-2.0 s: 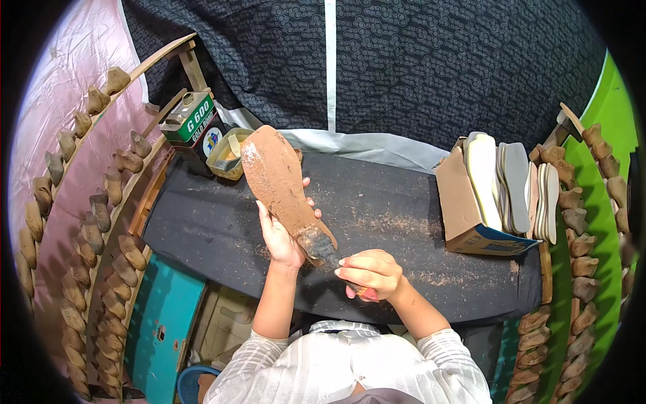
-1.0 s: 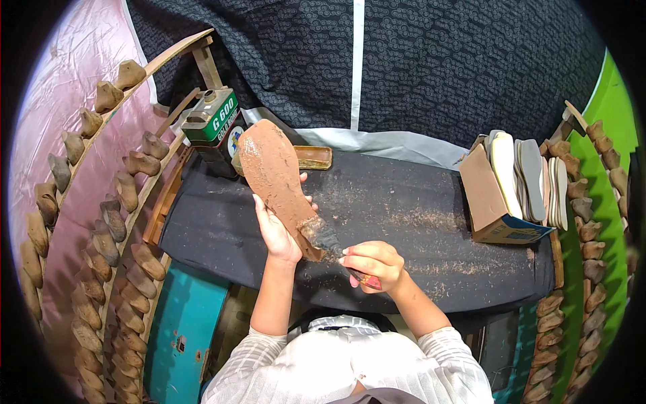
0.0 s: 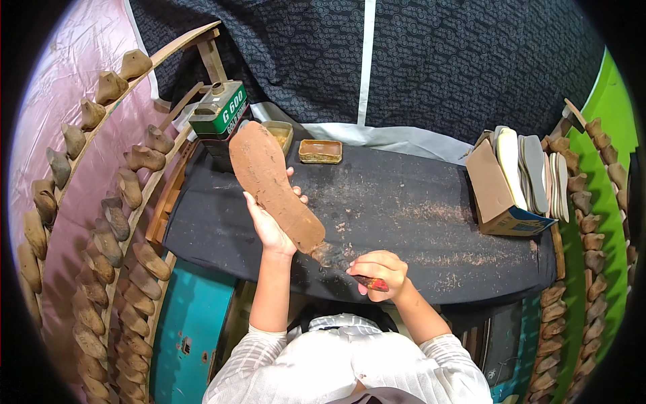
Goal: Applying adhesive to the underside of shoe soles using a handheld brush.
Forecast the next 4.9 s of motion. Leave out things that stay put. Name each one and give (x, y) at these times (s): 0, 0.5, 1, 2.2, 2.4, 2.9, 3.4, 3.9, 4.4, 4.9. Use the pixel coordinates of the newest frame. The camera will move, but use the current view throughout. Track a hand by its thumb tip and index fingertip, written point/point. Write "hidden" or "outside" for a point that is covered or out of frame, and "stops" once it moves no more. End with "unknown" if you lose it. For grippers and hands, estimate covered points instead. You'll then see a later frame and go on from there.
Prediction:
brown shoe sole: (272, 187) (272, 192) (290, 194) (326, 206) (308, 204) (276, 241) (269, 247) (275, 237) (290, 222) (304, 215)
red-handled glue brush: (349, 268) (360, 254) (367, 253) (361, 190) (362, 221) (328, 145) (331, 146) (341, 126) (326, 215) (345, 199)
left hand: (248, 191)/(273, 165) (247, 194)/(273, 169) (262, 200)/(299, 183) (299, 214)/(335, 202) (281, 220)/(314, 202) (255, 257)/(284, 232) (248, 265)/(277, 240) (248, 254)/(284, 228) (262, 234)/(303, 217) (273, 225)/(317, 215)
right hand: (350, 282)/(351, 270) (361, 271)/(365, 258) (369, 273)/(369, 254) (366, 215)/(367, 196) (369, 232)/(367, 216) (339, 141)/(334, 136) (336, 139)/(332, 136) (350, 133)/(347, 126) (336, 230)/(329, 213) (350, 221)/(348, 206)

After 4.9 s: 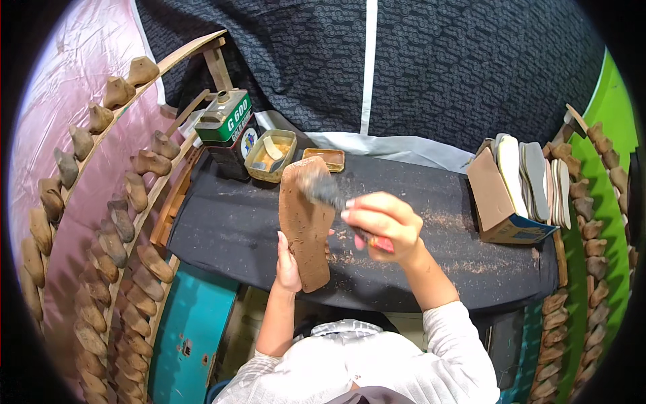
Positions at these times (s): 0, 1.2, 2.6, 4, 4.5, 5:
brown shoe sole: (306, 222) (302, 219) (300, 216) (292, 206) (289, 206) (294, 202)
red-handled glue brush: (343, 207) (362, 226) (360, 222) (330, 263) (333, 274) (349, 258)
left hand: (275, 231)/(318, 223) (271, 224)/(316, 216) (269, 220)/(315, 210) (263, 213)/(301, 198) (266, 212)/(302, 197) (268, 207)/(302, 190)
right hand: (348, 228)/(346, 214) (367, 241)/(364, 226) (360, 243)/(359, 231) (334, 279)/(333, 265) (344, 287)/(336, 274) (354, 273)/(353, 259)

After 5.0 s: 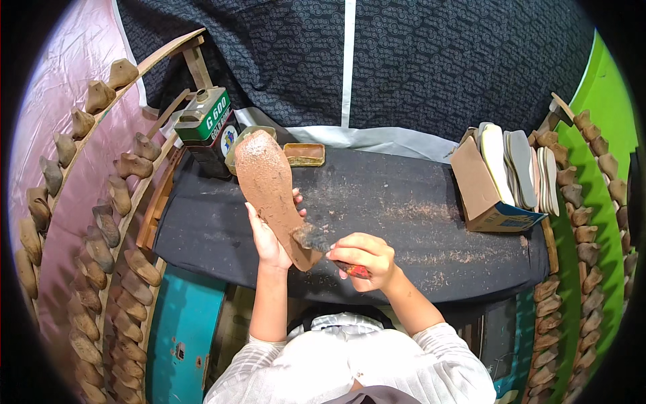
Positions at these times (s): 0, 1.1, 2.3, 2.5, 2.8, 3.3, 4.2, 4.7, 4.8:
brown shoe sole: (273, 197) (269, 202) (248, 203) (250, 204) (252, 204) (256, 203) (292, 206) (264, 236) (258, 240)
red-handled glue brush: (329, 251) (339, 268) (331, 269) (336, 248) (326, 265) (333, 265) (351, 230) (314, 150) (311, 150)
left hand: (247, 203)/(281, 184) (243, 202)/(276, 185) (221, 206)/(247, 182) (221, 208)/(248, 184) unknown
right hand: (335, 267)/(333, 252) (341, 282)/(340, 269) (340, 283)/(336, 271) (343, 267)/(342, 253) (339, 275)/(331, 263) (341, 275)/(336, 264) (360, 241)/(356, 229) (324, 152)/(315, 147) (321, 152)/(313, 148)

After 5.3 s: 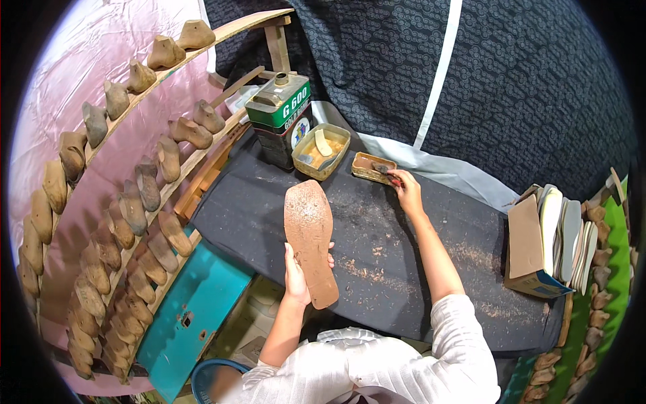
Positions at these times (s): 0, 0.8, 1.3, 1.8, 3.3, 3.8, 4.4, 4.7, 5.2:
brown shoe sole: (310, 242) (333, 249) (334, 338) outside outside outside (231, 392) (240, 388) (243, 388)
left hand: (283, 243)/(322, 237) (302, 252)/(333, 242) (312, 353)/(321, 335) outside outside outside (210, 390)/(197, 386) (219, 381)/(210, 375) (224, 378)/(217, 372)
right hand: (393, 183)/(390, 171) (354, 253)/(355, 235) (353, 335)/(347, 323) outside outside/(170, 402) (194, 384)/(194, 381) (259, 397)/(252, 383) (265, 397)/(264, 385) (266, 399)/(264, 387)

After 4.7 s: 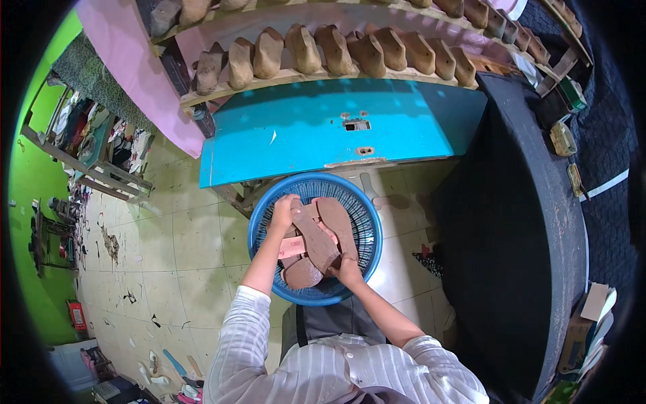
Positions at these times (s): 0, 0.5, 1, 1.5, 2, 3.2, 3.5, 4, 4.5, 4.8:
pink printed insole with grey back: hidden hidden hidden hidden hidden hidden hidden hidden (587, 298) (579, 252)
left hand: (299, 212)/(298, 197) (304, 214)/(305, 201) (302, 231)/(298, 230) (397, 279)/(390, 276) (539, 332)/(538, 329) (578, 351)/(580, 347) (576, 353)/(579, 349) (572, 348)/(574, 345) (582, 308)/(578, 288) (582, 266)/(569, 239)
right hand: (330, 269)/(343, 255) (328, 271)/(342, 258) (357, 265)/(363, 261) (451, 317)/(456, 317) (544, 368)/(543, 371) unknown

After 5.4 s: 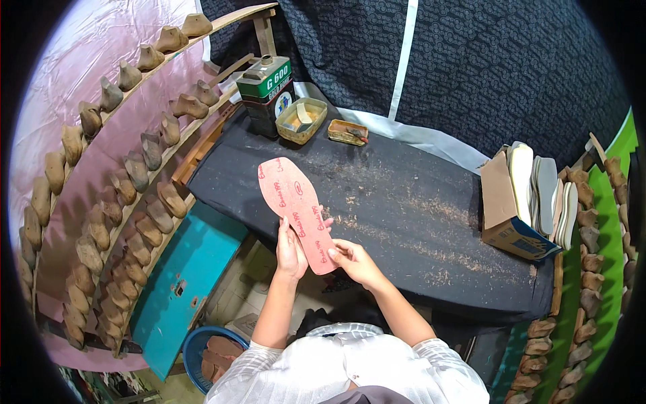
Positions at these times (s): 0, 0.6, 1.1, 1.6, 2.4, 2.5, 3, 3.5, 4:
red-handled glue brush: (354, 134) (354, 134) (361, 132) (356, 134) (354, 163) (349, 154) (349, 179) (356, 194) (350, 186)
pink printed insole with grey back: (298, 213) (313, 192) (316, 190) (331, 185) (336, 183) (334, 183) (328, 178) (321, 173) (317, 167)
left hand: (285, 217)/(306, 202) (295, 194)/(324, 185) (300, 192)/(328, 184) (315, 188)/(343, 186) (318, 186)/(347, 188) (316, 185)/(346, 185) (310, 182)/(338, 177) (303, 176)/(335, 167) (298, 171)/(330, 161)
right hand: (330, 250)/(324, 244) (358, 155)/(368, 135) (366, 139)/(362, 130) (366, 146)/(364, 134) (358, 183)/(358, 166) (355, 180)/(356, 163) (356, 203)/(353, 186) (362, 216)/(361, 200) (360, 216)/(358, 198)

